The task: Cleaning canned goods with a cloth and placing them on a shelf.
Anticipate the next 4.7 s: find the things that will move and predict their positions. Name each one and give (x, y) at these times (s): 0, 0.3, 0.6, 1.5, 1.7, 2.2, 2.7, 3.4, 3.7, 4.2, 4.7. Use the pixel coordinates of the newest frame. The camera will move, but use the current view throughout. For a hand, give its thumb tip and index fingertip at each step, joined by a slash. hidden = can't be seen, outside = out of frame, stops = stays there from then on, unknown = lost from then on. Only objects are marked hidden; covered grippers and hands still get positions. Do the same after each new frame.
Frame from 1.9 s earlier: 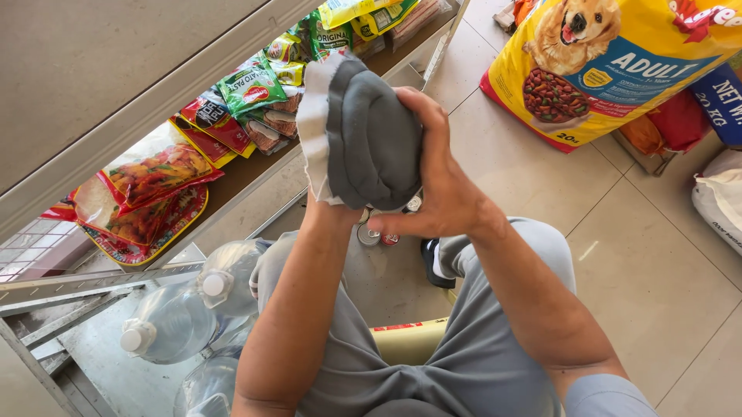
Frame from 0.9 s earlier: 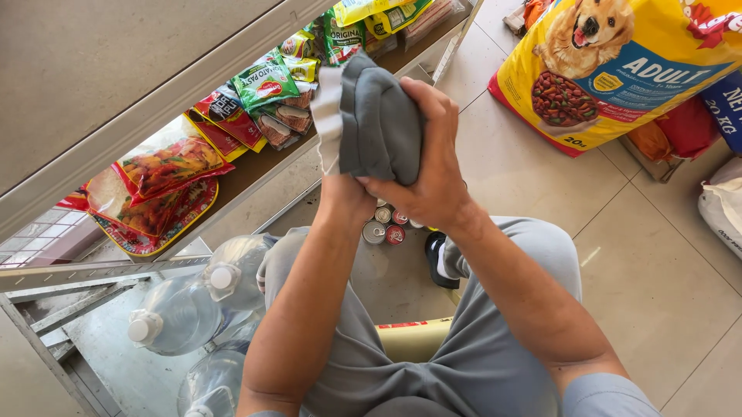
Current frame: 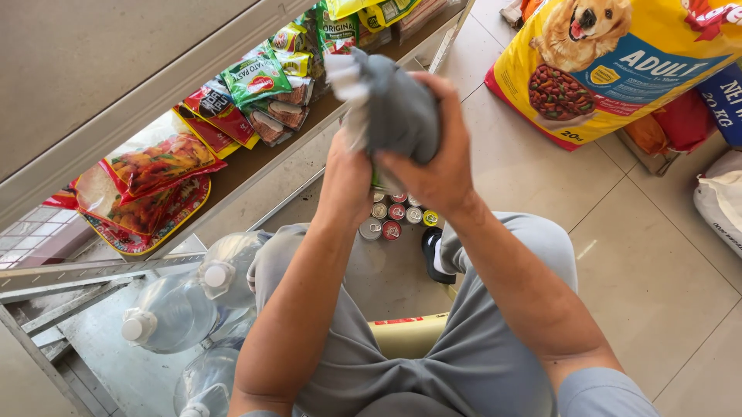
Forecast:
grey and white cloth: (386, 107) (387, 108) (437, 74) (414, 94) (392, 109) (460, 66) (374, 120) (409, 100) (383, 125) (434, 123) (507, 97)
green sardine can: (383, 180) (393, 168) (403, 156) (398, 161) (385, 177) (413, 161) (399, 148) (380, 131) (392, 150) (410, 178) (467, 180)
left hand: (364, 112)/(387, 102) (370, 119)/(383, 98) (371, 113)/(394, 104) (374, 113)/(406, 102) (369, 117)/(386, 92) (410, 123)/(419, 115) (363, 133)/(373, 108) (363, 116)/(392, 98) (374, 140)/(372, 101) (410, 121)/(419, 111) (472, 134)/(483, 130)
right hand: (383, 155)/(412, 79) (375, 178)/(428, 75) (423, 111)/(447, 77) (413, 149)/(437, 81) (399, 165)/(421, 79) (427, 127)/(455, 86) (362, 183)/(416, 82) (389, 177)/(452, 64) (383, 198)/(428, 81) (410, 173)/(454, 86) (475, 145)/(523, 92)

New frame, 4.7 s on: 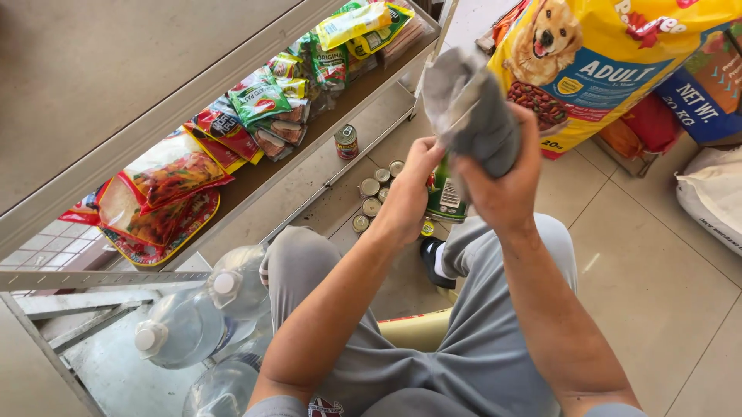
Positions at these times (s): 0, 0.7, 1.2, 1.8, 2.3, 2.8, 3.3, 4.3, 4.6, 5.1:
grey and white cloth: (472, 112) (533, 161) (588, 183) (563, 156) (550, 162) (531, 175) (498, 161) (372, 107) (434, 79) (493, 88)
green sardine can: (448, 189) (480, 209) (491, 207) (503, 205) (474, 220) hidden hidden hidden hidden (465, 167)
left hand: (447, 147)/(457, 143) (479, 162)/(500, 164) (582, 179)/(586, 147) (508, 150)/(522, 145) (485, 152)/(494, 154) (512, 171)/(523, 166) (484, 146)/(499, 140) (389, 90)/(409, 63) (421, 82)/(441, 54) (463, 107)/(469, 77)
right hand: (450, 156)/(485, 107) (500, 204)/(552, 150) (517, 249)/(658, 144) (527, 177)/(600, 129) (485, 197)/(592, 127) (479, 219)/(588, 145) (457, 235)/(554, 130) (390, 183)/(414, 49) (414, 154)/(481, 44) (483, 145)/(539, 54)

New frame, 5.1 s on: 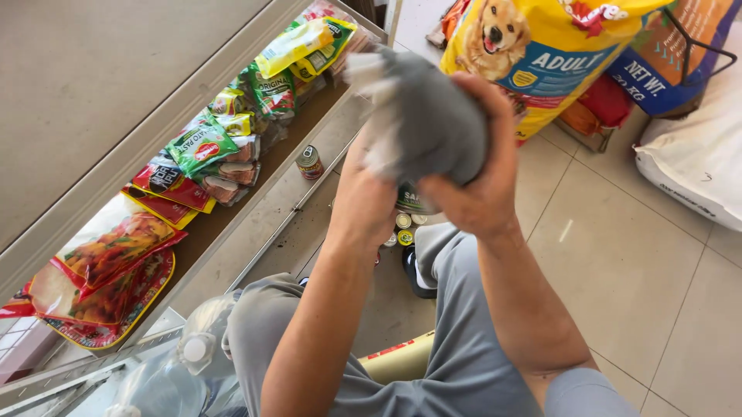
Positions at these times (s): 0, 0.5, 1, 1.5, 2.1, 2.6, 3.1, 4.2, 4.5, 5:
grey and white cloth: (423, 118) (446, 97) (369, 137) (335, 163) (444, 115) (290, 234) (282, 279) (293, 262) (306, 248) (292, 236)
green sardine can: (413, 195) (407, 183) (358, 184) (319, 184) (316, 195) (305, 184) (292, 172) (285, 164) (284, 163) (266, 152)
left hand: (400, 135)/(404, 100) (387, 132)/(419, 126) (350, 155)/(349, 120) (295, 156)/(329, 151) (345, 212)/(311, 156) (337, 199)/(302, 162) (301, 212)/(287, 168) (312, 190)/(292, 159) (316, 189)/(292, 153) (288, 170)/(301, 149)
right hand: (423, 176)/(463, 81) (436, 146)/(481, 89) (368, 210)/(406, 104) (321, 239)/(344, 120) (447, 166)/(428, 150) (295, 265)/(286, 190) (292, 314)/(281, 239) (297, 275)/(295, 217) (310, 235)/(321, 213) (328, 283)/(294, 193)

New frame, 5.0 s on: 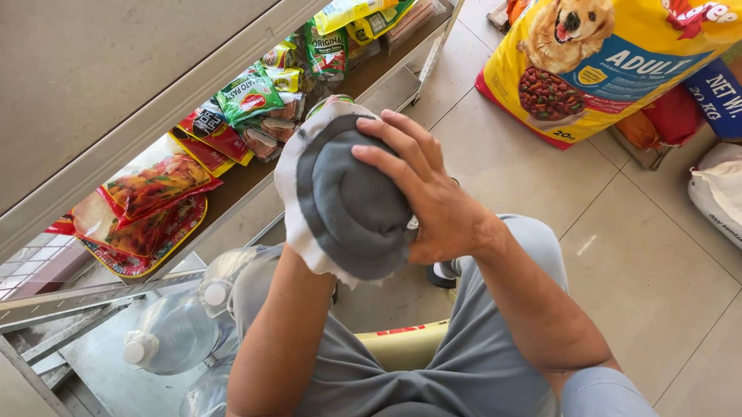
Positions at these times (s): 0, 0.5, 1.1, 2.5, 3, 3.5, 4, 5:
grey and white cloth: (344, 195) (341, 178) (411, 136) (377, 166) (375, 151) (390, 137) (358, 151) (402, 98)
green sardine can: (330, 105) (347, 124) (366, 143) hidden hidden (385, 183) (228, 141) outside
left hand: (351, 127)/(364, 108) (339, 109)/(365, 102) (331, 100)/(367, 101) (333, 117)/(354, 124) (335, 112)/(356, 122) (337, 114)/(355, 128) (347, 114)/(373, 121) outside
right hand: (370, 248)/(356, 151) (361, 259)/(361, 127) (388, 184)/(406, 116) (398, 196)/(377, 138) (399, 198)/(381, 127) (405, 175)/(393, 122) (370, 194)/(363, 129) (408, 123)/(412, 100)

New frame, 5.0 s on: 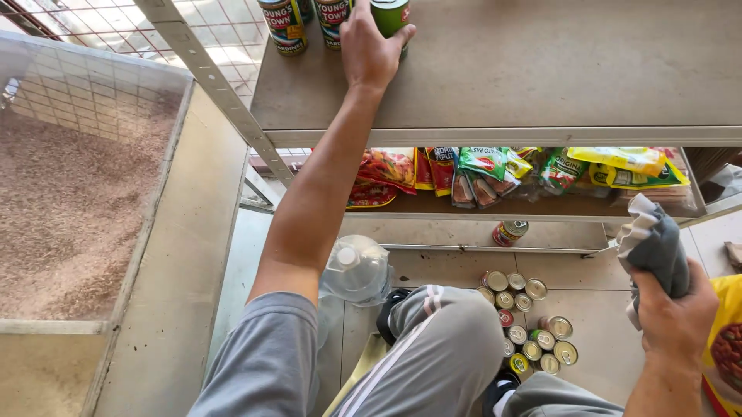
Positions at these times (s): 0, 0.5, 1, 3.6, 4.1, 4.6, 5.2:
grey and white cloth: (653, 249) (664, 262) (665, 267) hidden outside (667, 231) (624, 227)
green sardine can: (541, 339) (541, 339) (541, 339) hidden hidden (594, 184) (539, 270)
left hand: (410, 30)/outside (393, 59)/(369, 53) (393, 49)/(367, 37) (519, 347)/(529, 342) (536, 332)/(551, 324) (607, 196)/(610, 161) (589, 210)/(610, 208)
right hand: (641, 271)/(659, 258) (649, 280)/(668, 269) (650, 284)/(667, 271) unknown

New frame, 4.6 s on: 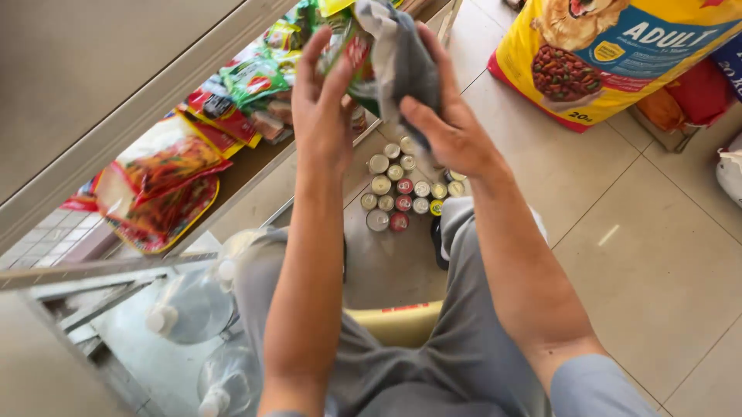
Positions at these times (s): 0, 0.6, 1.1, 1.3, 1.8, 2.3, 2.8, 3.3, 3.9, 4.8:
grey and white cloth: (400, 64) (372, 85) (379, 76) (382, 87) (368, 105) (366, 95) (393, 85) (415, 62) (355, 100) (373, 99)
green sardine can: (351, 58) (374, 162) hidden hidden hidden (371, 172) (383, 139) (403, 136) hidden hidden
left hand: (347, 67)/(328, 31) (348, 89)/(365, 73) (356, 97)/(374, 84) (363, 87)/(391, 77) (365, 89)/(393, 81) (361, 90)/(387, 90) (343, 83)/(378, 83) (373, 93)/(398, 90) (350, 76)/(373, 83) (342, 98)/(365, 72)
right hand: (401, 106)/(417, 27) (345, 131)/(365, 31) (367, 129)/(399, 42) (368, 138)/(393, 51) (361, 152)/(371, 68) (357, 142)/(374, 52) (383, 116)/(394, 47) (406, 84)/(422, 45) (346, 164)/(377, 66) (367, 157)/(395, 58)

